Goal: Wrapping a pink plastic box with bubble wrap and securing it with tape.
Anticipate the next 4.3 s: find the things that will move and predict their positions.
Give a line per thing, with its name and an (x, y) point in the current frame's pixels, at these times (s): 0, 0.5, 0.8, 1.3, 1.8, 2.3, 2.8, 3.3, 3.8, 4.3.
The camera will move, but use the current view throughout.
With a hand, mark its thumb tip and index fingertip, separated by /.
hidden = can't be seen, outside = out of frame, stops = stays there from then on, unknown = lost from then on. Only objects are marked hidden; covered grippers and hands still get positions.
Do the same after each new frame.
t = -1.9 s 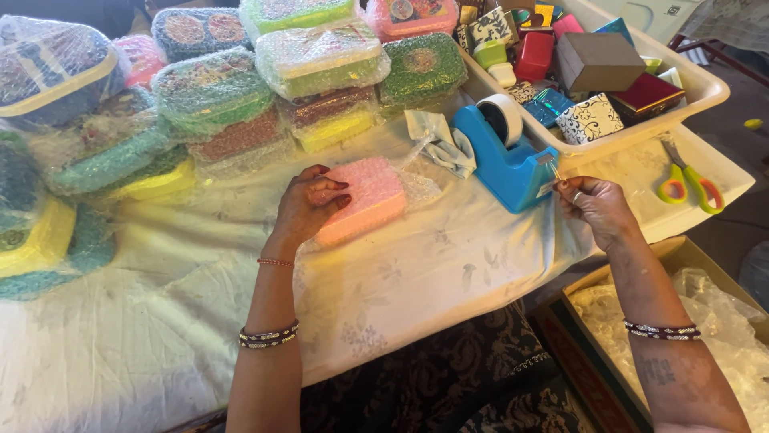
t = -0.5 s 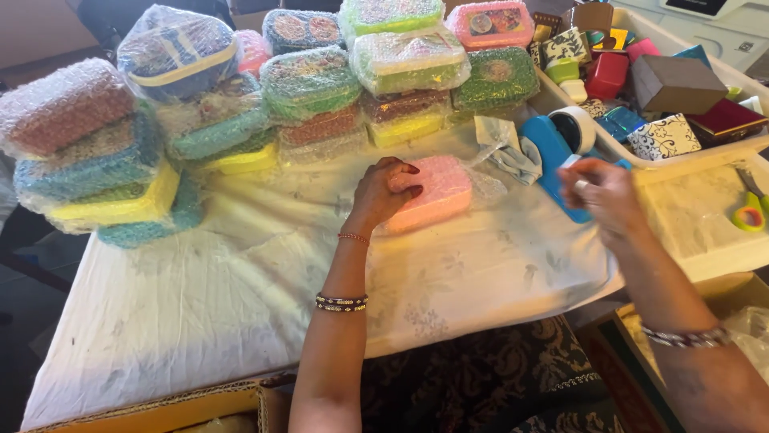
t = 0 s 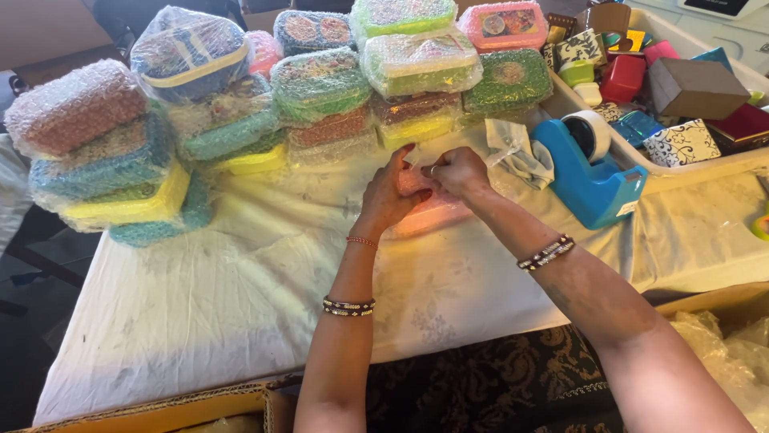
pink plastic box in bubble wrap: (430, 204) (435, 203) (434, 202) (433, 199) (436, 194) (433, 194) (433, 192) (436, 193) (442, 192) (443, 189)
strip of clear tape: (423, 171) (433, 170) (431, 176) (434, 186) hidden hidden hidden hidden hidden hidden
left hand: (433, 196)/(411, 144) (429, 194)/(420, 172) (426, 188)/(420, 173) (424, 187)/(421, 173) (423, 186)/(419, 174) (420, 187)/(418, 175) (420, 182)/(412, 168) (406, 180)/(390, 174) (416, 184)/(417, 185) (420, 190)/(426, 183)
right hand: (424, 170)/(435, 181) (433, 173)/(441, 163) (433, 178)/(439, 173) (439, 190)/(451, 186) (474, 202)/(480, 198) (515, 203)/(522, 199) (466, 214)/(471, 197) (480, 208)/(481, 188) (438, 260)/(442, 220) (442, 257)/(427, 234)

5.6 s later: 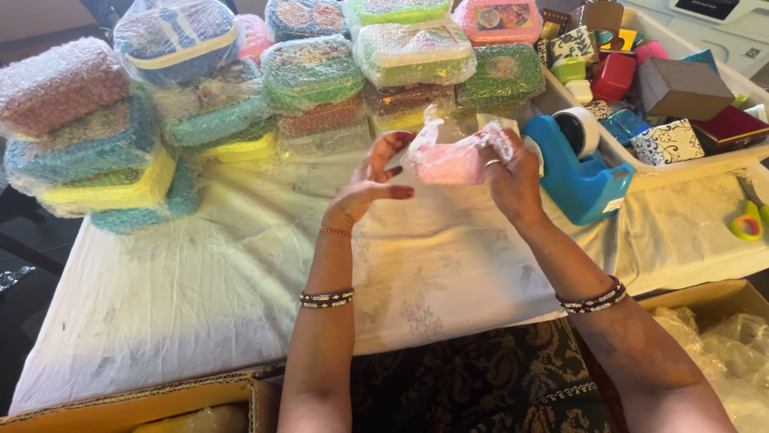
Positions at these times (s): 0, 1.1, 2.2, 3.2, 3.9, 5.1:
pink plastic box in bubble wrap: (452, 160) (451, 183) (440, 151) (426, 153) (419, 162) (415, 152)
left hand: (411, 194)/(409, 139) (448, 181)/(441, 172) (444, 170)/(413, 145) (435, 166)/(419, 158) (418, 158)/(380, 147) (413, 165)/(370, 162)
right hand: (484, 146)/(478, 139) (456, 191)/(462, 164) (447, 174)/(474, 122) (447, 149)/(439, 144) (437, 156)/(433, 162) (429, 171)/(441, 132)

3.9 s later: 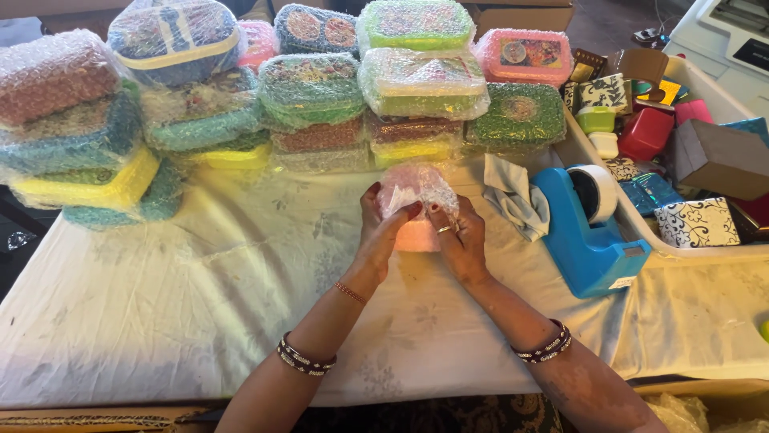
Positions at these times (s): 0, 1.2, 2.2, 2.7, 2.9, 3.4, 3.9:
pink plastic box in bubble wrap: (417, 209) (418, 193) (444, 192) (438, 199) (434, 199) (423, 202) (424, 198)
left hand: (416, 206)/(381, 183) (413, 209)/(372, 195) (427, 215)/(420, 207) (427, 211)/(414, 201) (422, 211)/(411, 196) (403, 211)/(404, 196) (413, 212)/(405, 189)
right hand: (434, 209)/(431, 213) (428, 220)/(450, 176) (450, 203)/(454, 187) (450, 205)/(452, 189) (449, 200)/(447, 188) (462, 197)/(475, 175) (423, 220)/(452, 179)

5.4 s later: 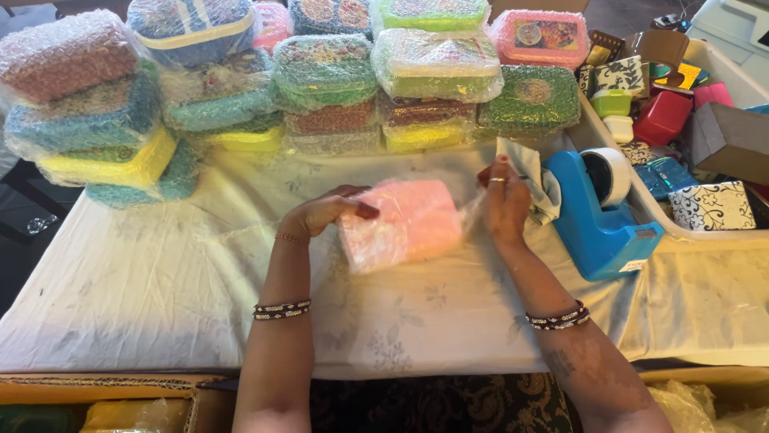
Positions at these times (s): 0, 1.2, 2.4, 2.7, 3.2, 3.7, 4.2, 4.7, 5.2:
pink plastic box in bubble wrap: (401, 224) (416, 213) (426, 211) (435, 208) (436, 202) (434, 197) (432, 193) stops
left hand: (366, 205)/(374, 191) (413, 225)/(410, 190) (410, 214)/(409, 202) (414, 211)/(413, 202) (421, 205)/(391, 137) (421, 200)/(415, 161) (429, 198)/(417, 158) (427, 194)/(423, 184) (413, 187)/(409, 179)
right hand: (501, 158)/(481, 181) (423, 217)/(425, 207) (444, 192)/(448, 182) (461, 178)/(471, 164) (461, 176)/(460, 175) (463, 178)/(474, 155) (438, 191)/(453, 169) (450, 182)/(462, 163) (474, 170)/(479, 162)

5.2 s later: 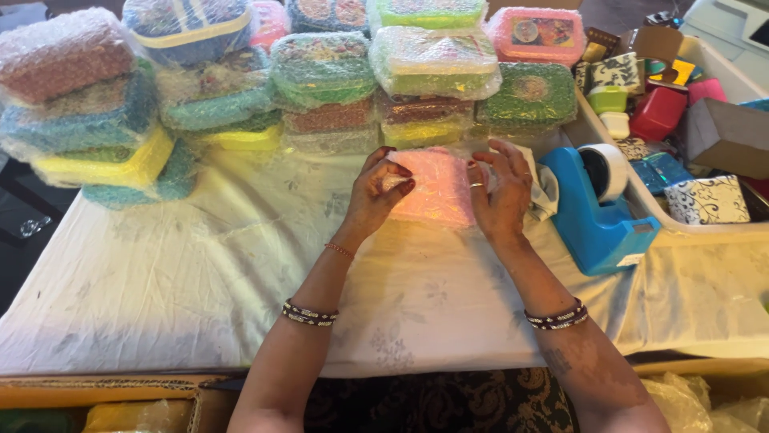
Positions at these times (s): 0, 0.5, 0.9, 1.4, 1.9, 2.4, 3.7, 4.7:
strip of clear tape: hidden hidden hidden hidden (644, 201) (640, 250) (409, 178) (412, 184)
right hand: (473, 167)/(478, 159) (512, 177)/(516, 172) (639, 202)/(656, 207) (619, 197)/(636, 204) (670, 199)/(665, 203) (655, 242)/(646, 258) (426, 184)/(425, 185) (413, 187)/(430, 187)

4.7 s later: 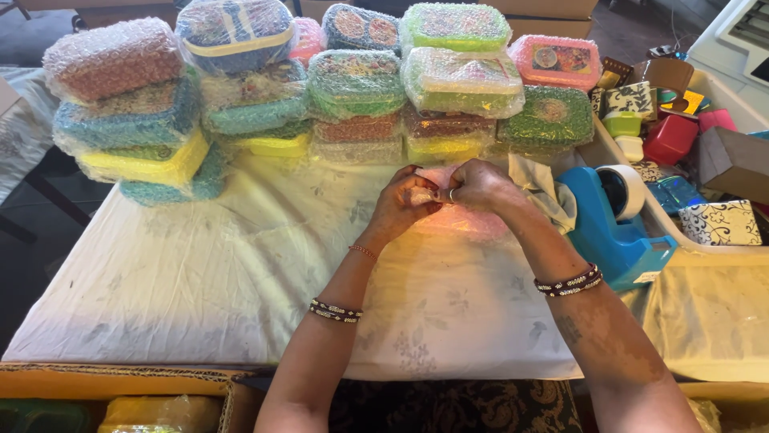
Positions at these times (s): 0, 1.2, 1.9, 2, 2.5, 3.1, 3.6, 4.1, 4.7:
pink plastic box in bubble wrap: (454, 207) (457, 203) (454, 195) (446, 196) (450, 198) (438, 154) (469, 187) (462, 196) (462, 180)
left hand: (438, 208)/(434, 191) (437, 200)/(433, 186) (433, 195)/(429, 182) (432, 196)/(428, 182) (430, 194)/(426, 181) (404, 168)/(375, 136) (450, 204)/(435, 165) (436, 189)/(431, 160) (462, 200)/(429, 146)
right hand: (440, 199)/(455, 200) (454, 201)/(477, 193) (478, 172)/(484, 162) (455, 187)/(461, 176) (491, 174)/(489, 155) (507, 171)/(479, 181) (507, 162)/(503, 156) (483, 189)/(494, 159) (464, 200)/(495, 157)

